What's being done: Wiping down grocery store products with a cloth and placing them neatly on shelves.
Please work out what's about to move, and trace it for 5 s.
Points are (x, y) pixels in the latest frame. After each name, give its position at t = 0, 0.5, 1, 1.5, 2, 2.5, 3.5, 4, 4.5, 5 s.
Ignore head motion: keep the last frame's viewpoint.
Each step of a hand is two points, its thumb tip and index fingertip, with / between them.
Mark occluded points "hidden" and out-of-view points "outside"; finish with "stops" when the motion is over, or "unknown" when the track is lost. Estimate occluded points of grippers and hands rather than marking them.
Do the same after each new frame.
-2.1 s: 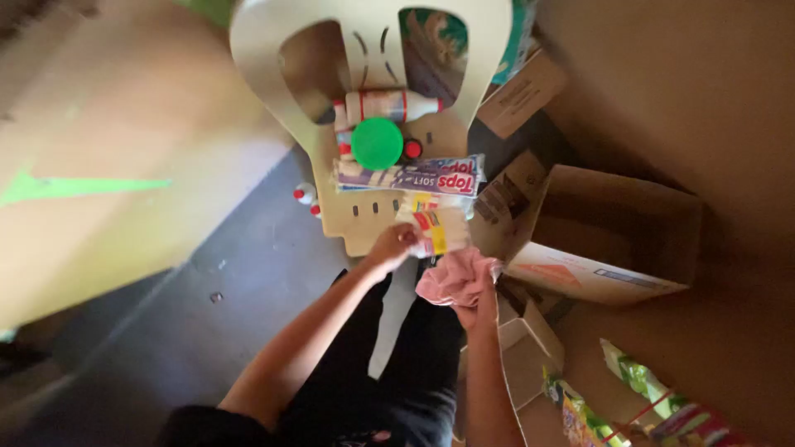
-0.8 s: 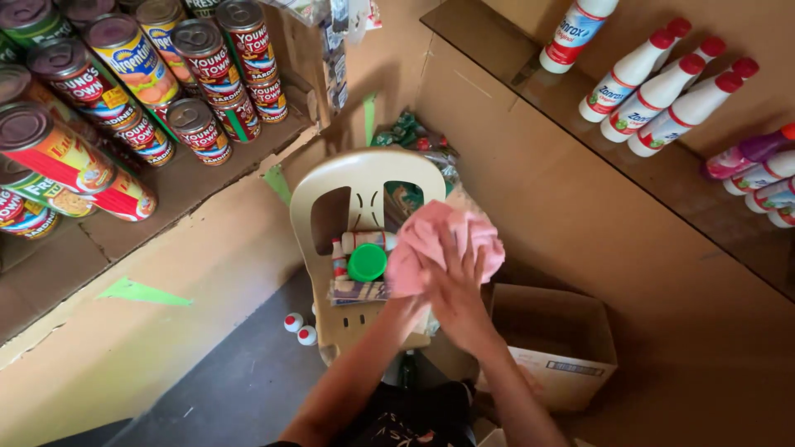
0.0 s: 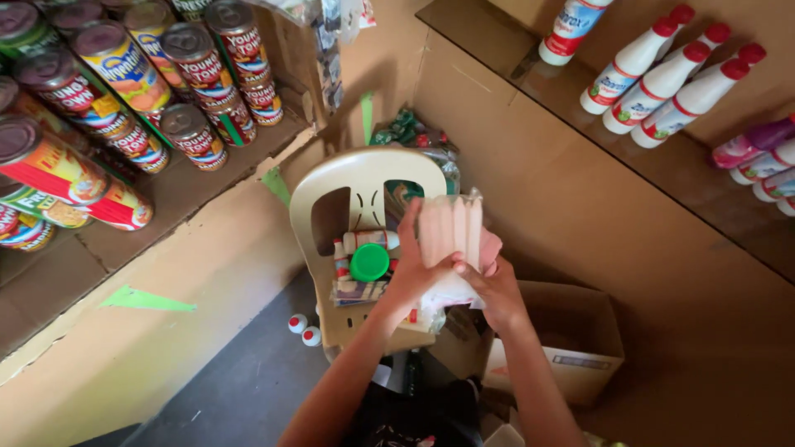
pink cloth: (487, 252) (553, 231) (438, 228) (473, 248) (482, 271) (488, 225) outside outside outside outside
pack of white candles with yellow-red label: (450, 242) (410, 238) (419, 300) (442, 249) (430, 246) (459, 253) outside outside outside outside
left hand: (460, 256)/(414, 200) (381, 220)/(416, 208) (389, 235)/(425, 220) (404, 237)/(424, 203) (412, 237)/(438, 239) (441, 221)/(462, 227) outside outside outside outside
right hand: (460, 265)/(460, 249) (555, 248)/(549, 231) (413, 260)/(406, 236) (438, 273)/(446, 251) (494, 250)/(484, 260) (493, 289)/(489, 262) outside outside outside outside

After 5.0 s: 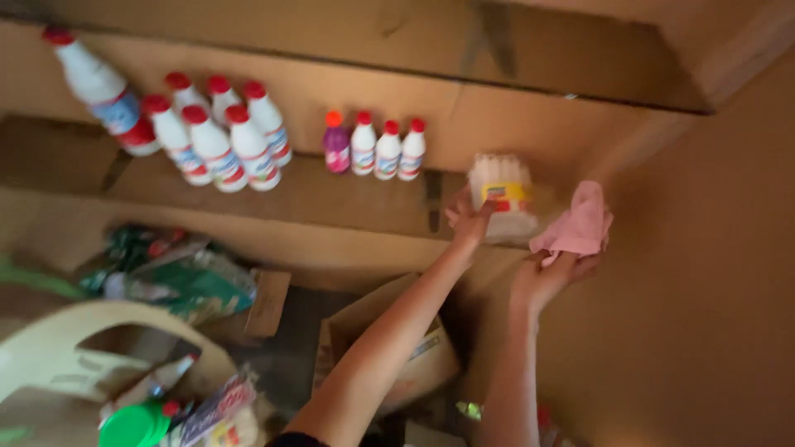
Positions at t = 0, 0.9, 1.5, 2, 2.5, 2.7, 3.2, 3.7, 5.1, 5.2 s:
pink cloth: (576, 227) (264, 403) (276, 437) outside outside (177, 415) (202, 438) (46, 365) (133, 406) (155, 410)
pack of white candles with yellow-red label: (251, 427) (251, 427) (253, 431) (270, 414) (233, 423) (205, 436) (86, 421) outside (36, 417) (112, 382)
left hand: (496, 202)/(471, 187) (223, 429)/(228, 413) outside (257, 423)/(248, 438) outside/(223, 444) outside (26, 439)/(83, 394) outside/(60, 406) outside outside
right hand: (538, 250)/(577, 223) (275, 418)/(268, 395) outside/(276, 436) outside (290, 424)/(278, 425) (263, 396)/(210, 423) (187, 407)/(198, 392) (64, 425)/(52, 400) (103, 420)/(119, 387) (113, 412)/(129, 378)

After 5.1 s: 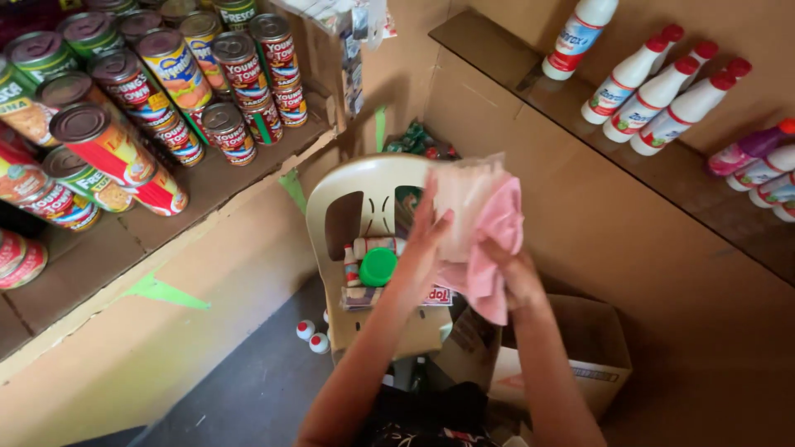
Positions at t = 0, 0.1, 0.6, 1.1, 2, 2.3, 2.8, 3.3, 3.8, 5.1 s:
pink cloth: (496, 246) (507, 259) (537, 246) (403, 192) (485, 244) (421, 236) (581, 274) outside outside outside
pack of white candles with yellow-red label: (465, 211) (479, 221) (408, 239) (437, 264) (426, 247) (412, 213) (575, 228) outside (785, 249) outside
left hand: (435, 209)/(427, 172) (452, 218)/(412, 172) (360, 207)/(417, 187) (391, 214)/(424, 194) (403, 220)/(432, 216) (411, 225)/(441, 219) (559, 204)/(586, 226) outside (770, 239)/(770, 204) outside
right hand: (485, 242)/(481, 228) (492, 241)/(491, 226) (565, 228)/(541, 225) (427, 200)/(420, 168) (494, 243)/(492, 251) (428, 268)/(441, 222) (591, 303)/(601, 284) outside outside outside

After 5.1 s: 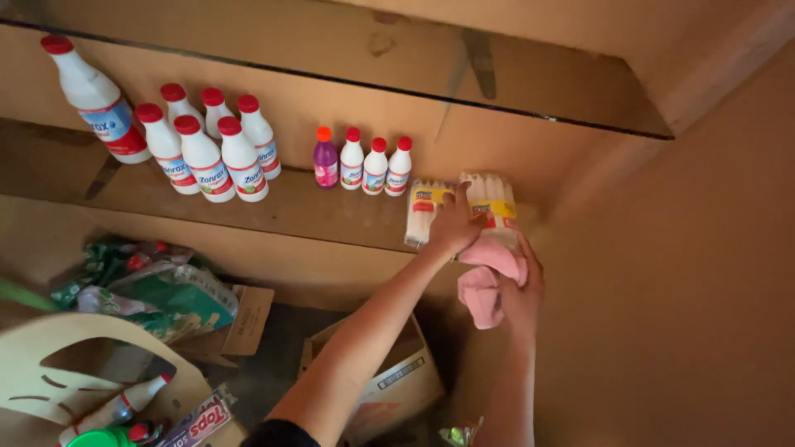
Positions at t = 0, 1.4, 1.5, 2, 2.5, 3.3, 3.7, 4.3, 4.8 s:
pink cloth: (488, 276) (478, 278) (480, 275) (389, 312) outside (162, 442) (164, 445) outside outside
pack of white candles with yellow-red label: (491, 211) (493, 210) (496, 209) (503, 227) stops
pack of white candles with yellow-red label: (427, 211) (451, 208) (452, 207) (450, 229) stops
small red C2 drink bottle: (142, 432) (142, 432) (142, 432) (142, 432) (142, 432) (142, 432) (152, 436) outside outside
left hand: (489, 216)/(462, 178) (461, 223)/(423, 183) (460, 224)/(424, 185) (352, 307)/(361, 275) outside/(199, 439) outside outside outside outside/(27, 439)
right hand: (499, 265)/(517, 236) (492, 273)/(514, 225) (489, 272)/(522, 228) (405, 328)/(415, 288) outside/(215, 422) outside/(160, 427) (164, 442)/(154, 425) outside outside/(8, 443)

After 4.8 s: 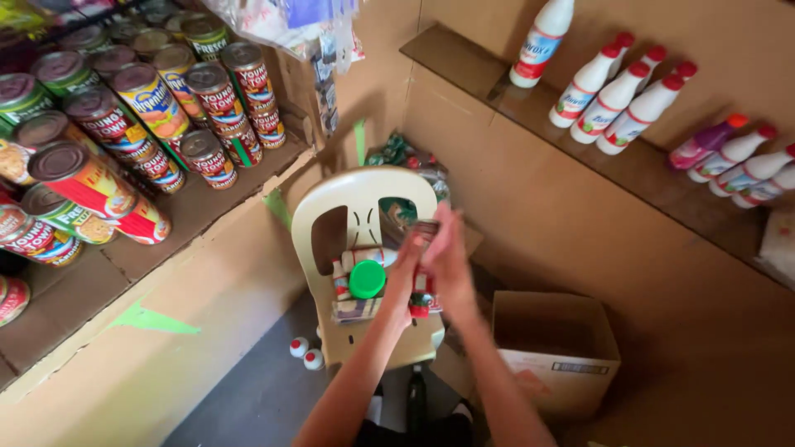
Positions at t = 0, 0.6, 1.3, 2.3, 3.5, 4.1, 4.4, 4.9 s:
pink cloth: (439, 238) (401, 249) (436, 267) (486, 246) outside (474, 165) (426, 280) (395, 299)
small red C2 drink bottle: (424, 263) (410, 208) (382, 247) (437, 214) outside outside hidden hidden
left hand: (414, 241)/(426, 231) (371, 254)/(403, 227) (358, 236)/(351, 212) (424, 199)/(409, 188) outside (454, 145)/(456, 115) (401, 273)/(401, 256) (346, 308)/(348, 302)
right hand: (434, 262)/(457, 223) (394, 281)/(390, 247) (463, 259)/(455, 241) (475, 231)/(473, 204) outside (471, 151)/(476, 124) (424, 274)/(420, 261) (391, 291)/(393, 279)

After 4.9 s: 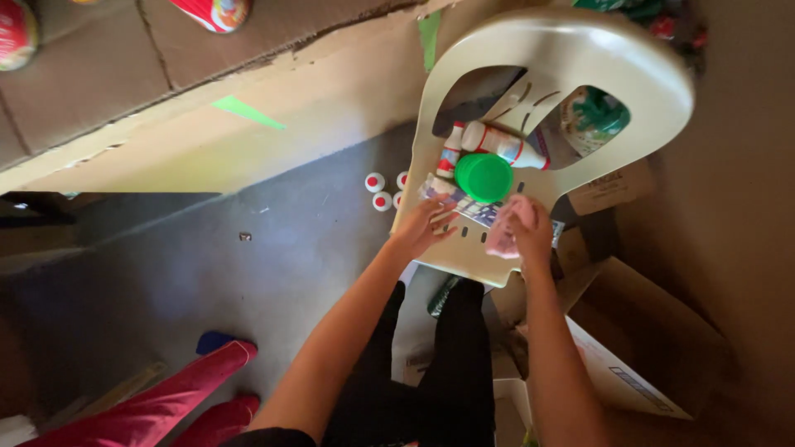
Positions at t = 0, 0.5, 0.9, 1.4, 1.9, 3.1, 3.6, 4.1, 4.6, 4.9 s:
pink cloth: (508, 228) (520, 217) (510, 216) (511, 226) (635, 319) outside outside (460, 377) (529, 385) outside
large white bleach bottle with red cap: (502, 145) (502, 145) (476, 173) (486, 175) (565, 272) (501, 211) (469, 232) (489, 223) (532, 313) (591, 244)
left hand: (441, 207)/(447, 198) (459, 186)/(467, 170) (482, 237)/(499, 201) (463, 231)/(483, 196) (533, 305)/(584, 231) (457, 201)/(538, 217) (418, 218)/(491, 211) (474, 268)/(515, 235) (510, 263)/(578, 269) (561, 306)/(601, 285)
right hand: (510, 218)/(523, 200) (517, 206)/(544, 175) (504, 205)/(517, 187) (517, 211)/(532, 203) (613, 304)/(610, 289) outside outside (440, 404)/(455, 361) (590, 385)/(652, 303) outside

